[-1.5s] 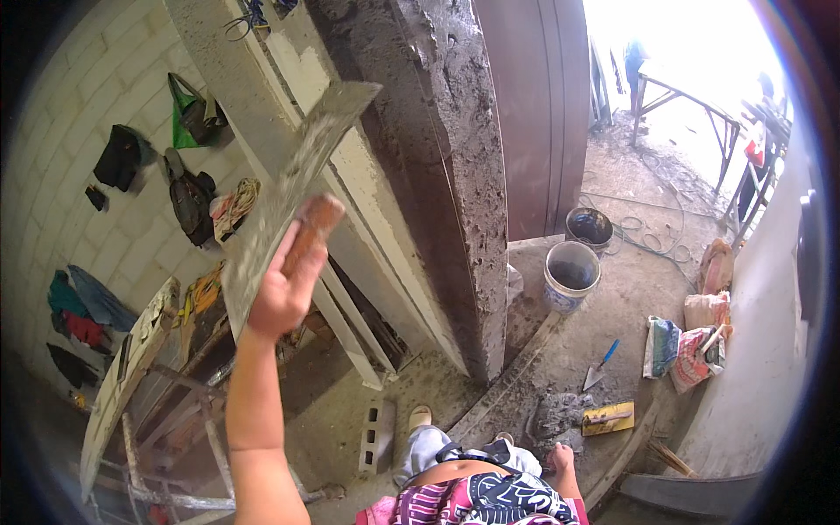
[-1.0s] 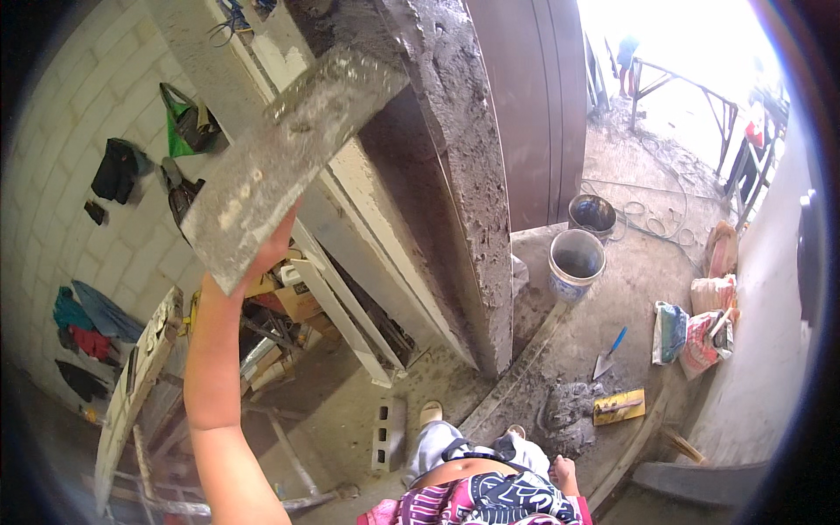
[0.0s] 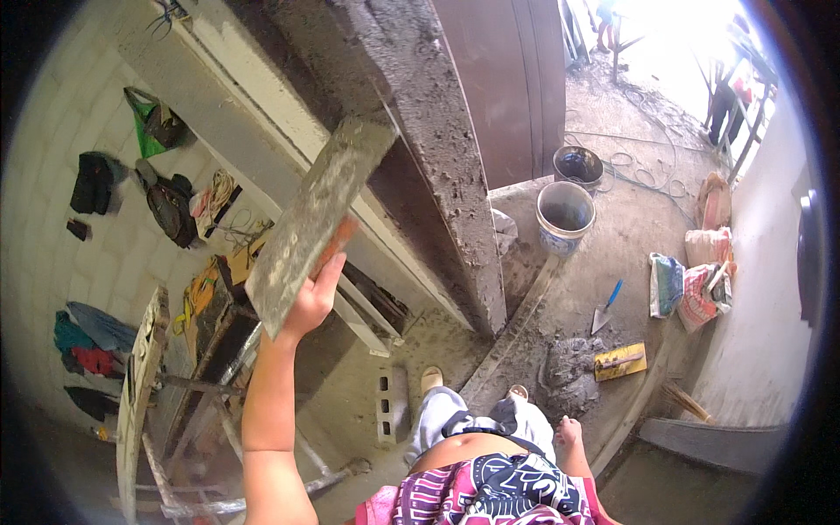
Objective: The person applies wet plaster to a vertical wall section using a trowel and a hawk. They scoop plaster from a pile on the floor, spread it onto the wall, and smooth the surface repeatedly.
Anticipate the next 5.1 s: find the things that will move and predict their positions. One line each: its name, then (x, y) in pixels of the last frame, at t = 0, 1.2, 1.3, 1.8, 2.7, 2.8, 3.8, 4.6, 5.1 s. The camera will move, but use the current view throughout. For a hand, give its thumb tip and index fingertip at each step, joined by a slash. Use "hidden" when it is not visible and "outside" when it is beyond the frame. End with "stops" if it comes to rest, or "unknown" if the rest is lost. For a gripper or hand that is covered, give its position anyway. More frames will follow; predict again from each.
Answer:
rectangular steel plastering trowel with wooden handle: (319, 223) (340, 258) (338, 258) (319, 242) (358, 269) (348, 272) (340, 259) (374, 321) (464, 359)
left hand: (333, 261)/(323, 228) (342, 285)/(340, 258) (345, 287)/(344, 261) (335, 277)/(333, 248) (366, 301)/(371, 284) (366, 304)/(361, 278) (364, 298)/(360, 268) (396, 339)/(412, 332) (454, 393)/(464, 377)
right hand: (564, 415)/(559, 423) (563, 417)/(559, 426) (563, 417)/(559, 426) (562, 415)/(558, 423) (569, 421)/(565, 429) (567, 421)/(564, 429) (570, 422)/(566, 430) (563, 426)/(555, 432) (474, 376)/(472, 372)

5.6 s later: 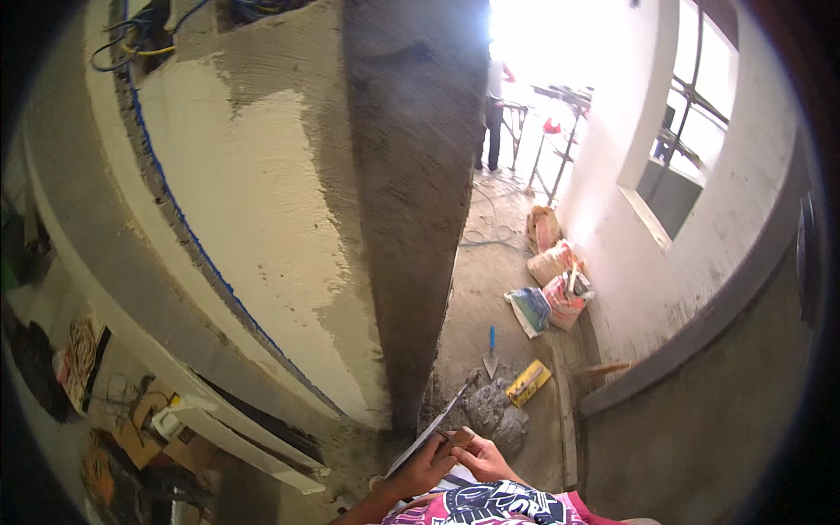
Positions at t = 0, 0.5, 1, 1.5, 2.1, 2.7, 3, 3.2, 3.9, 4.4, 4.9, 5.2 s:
rectangular steel plastering trowel with wooden handle: (436, 428) (434, 445) (475, 397) (486, 209) (478, 244) (522, 150) (502, 218) (502, 137) (491, 209) (473, 215) (472, 265) (463, 268)
left hand: (455, 459)/(452, 444) (463, 451)/(444, 444) (516, 423)/(492, 402) (507, 269)/(470, 235) (500, 297)/(465, 268) (530, 200)/(496, 193) (516, 257)/(487, 232) (512, 198)/(480, 179) (507, 252)/(475, 235) (495, 261)/(465, 248) (490, 293)/(468, 273) (482, 301)/(463, 281)
right hand: (453, 450)/(446, 439) (457, 451)/(446, 442) (509, 438)/(488, 434) (519, 418)/(519, 418) (525, 428)/(526, 430) stops

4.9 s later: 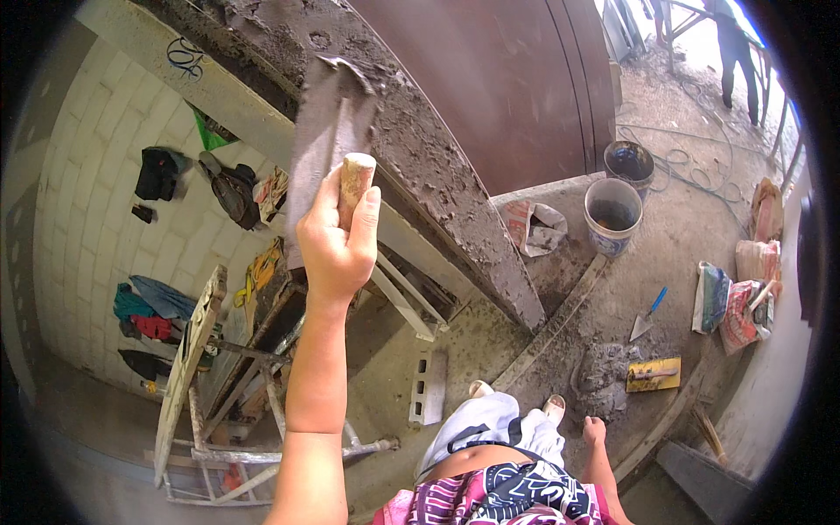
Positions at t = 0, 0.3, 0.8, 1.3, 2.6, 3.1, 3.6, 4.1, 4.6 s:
rectangular steel plastering trowel with wooden handle: (333, 157) (323, 159) (312, 152) (232, 105) (241, 50) (259, 38) (253, 66) (275, 96) (279, 86)
left hand: (361, 186)/(353, 164) (356, 191)/(350, 169) (332, 179)/(330, 159) (268, 122)/(272, 108) (263, 56)/(270, 55) (264, 42)/(262, 55) (267, 81)/(275, 78) (286, 114)/(292, 98) (309, 108)/(314, 98)

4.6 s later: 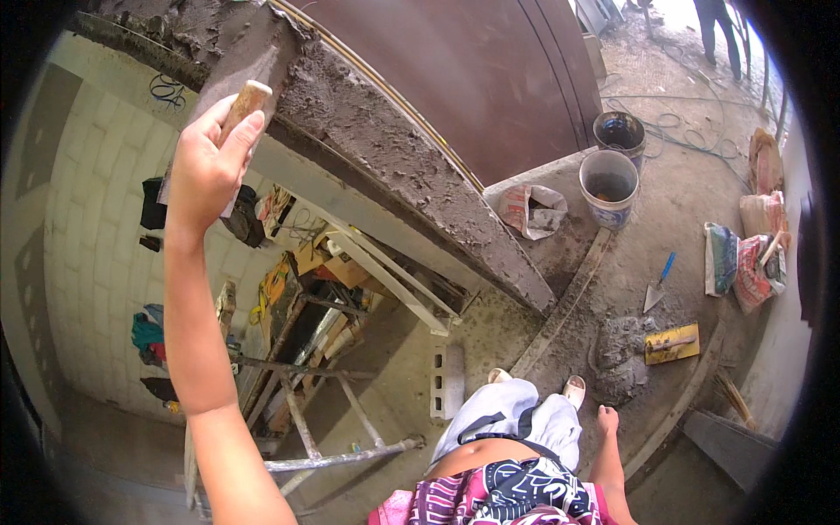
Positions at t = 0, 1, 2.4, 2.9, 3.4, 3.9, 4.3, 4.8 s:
rectangular steel plastering trowel with wooden handle: (236, 105) (530, 287) (571, 348) (557, 337) (445, 327) (434, 330) (427, 327) (408, 315)
left hand: (263, 119)/(269, 110) (560, 313)/(555, 289) (583, 381)/(591, 364) (550, 364)/(547, 345) (439, 333)/(436, 332) (437, 342)/(437, 342) (433, 335)/(432, 336) (404, 324)/(401, 320)
right hand: (602, 406)/(602, 411) (599, 406)/(600, 411) (621, 348)/(637, 322) (658, 356)/(657, 357) (614, 422)/(611, 421) (591, 406)/(591, 411) (569, 418)/(568, 426) (574, 402)/(573, 408)

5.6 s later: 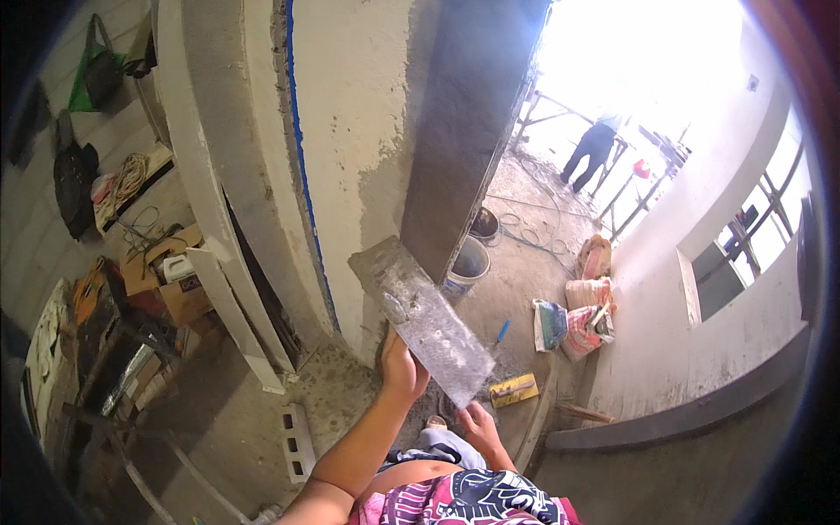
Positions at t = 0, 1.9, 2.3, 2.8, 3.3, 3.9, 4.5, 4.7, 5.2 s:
rectangular steel plastering trowel with wooden handle: (423, 319) (466, 161) (469, 177) (461, 158) (459, 202) (423, 307) (388, 363) (395, 319) (410, 267)
left hand: (405, 326)/(415, 313) (412, 137)/(429, 152) (416, 154)/(430, 153) (407, 142)/(417, 137) (412, 190)/(419, 177) (422, 284)/(419, 266) (379, 367)/(370, 368) (399, 319)/(392, 308) (410, 265)/(411, 253)
right hand: (458, 414)/(461, 413) (507, 223)/(517, 203) (507, 235)/(519, 209) (502, 221)/(512, 194) (486, 256)/(496, 223) (452, 324)/(451, 299) (495, 401)/(500, 402) (532, 397)/(532, 404) (503, 407)/(501, 414)

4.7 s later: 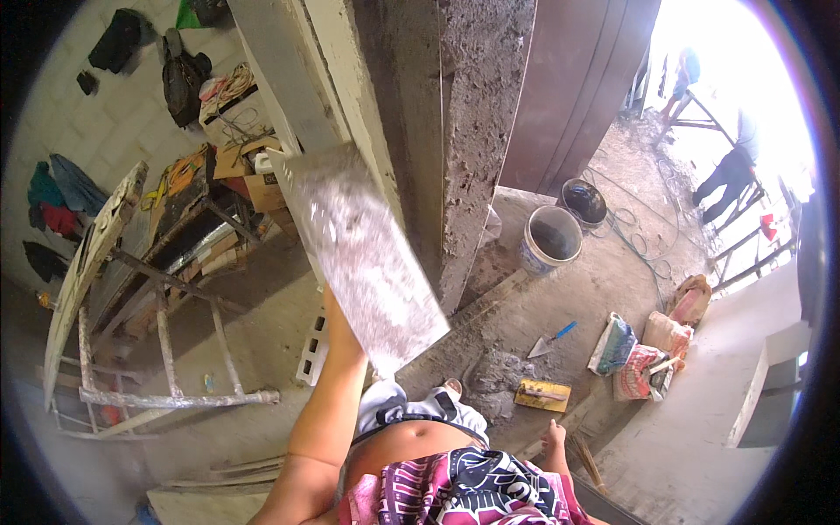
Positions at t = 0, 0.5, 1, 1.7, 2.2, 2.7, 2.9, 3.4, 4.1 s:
rectangular steel plastering trowel with wooden handle: (360, 256) (397, 209) (413, 225) (422, 217) (436, 243) (429, 249) (401, 277) (366, 293) (355, 279)
left hand: (358, 257)/(366, 245) (394, 207)/(408, 195) (407, 231)/(420, 219) (402, 223)/(416, 210) (429, 249)/(442, 236) (428, 251)/(442, 238) (385, 278)/(400, 264) (340, 298)/(355, 289) (345, 292)/(346, 276)
right hand: (552, 418)/(548, 425) (516, 410)/(511, 416) (552, 418)/(547, 427) (548, 410)/(543, 418) (549, 413)/(543, 420) (549, 415)/(542, 421) (545, 418)/(538, 425) (519, 434)/(514, 439) (479, 460)/(474, 464)

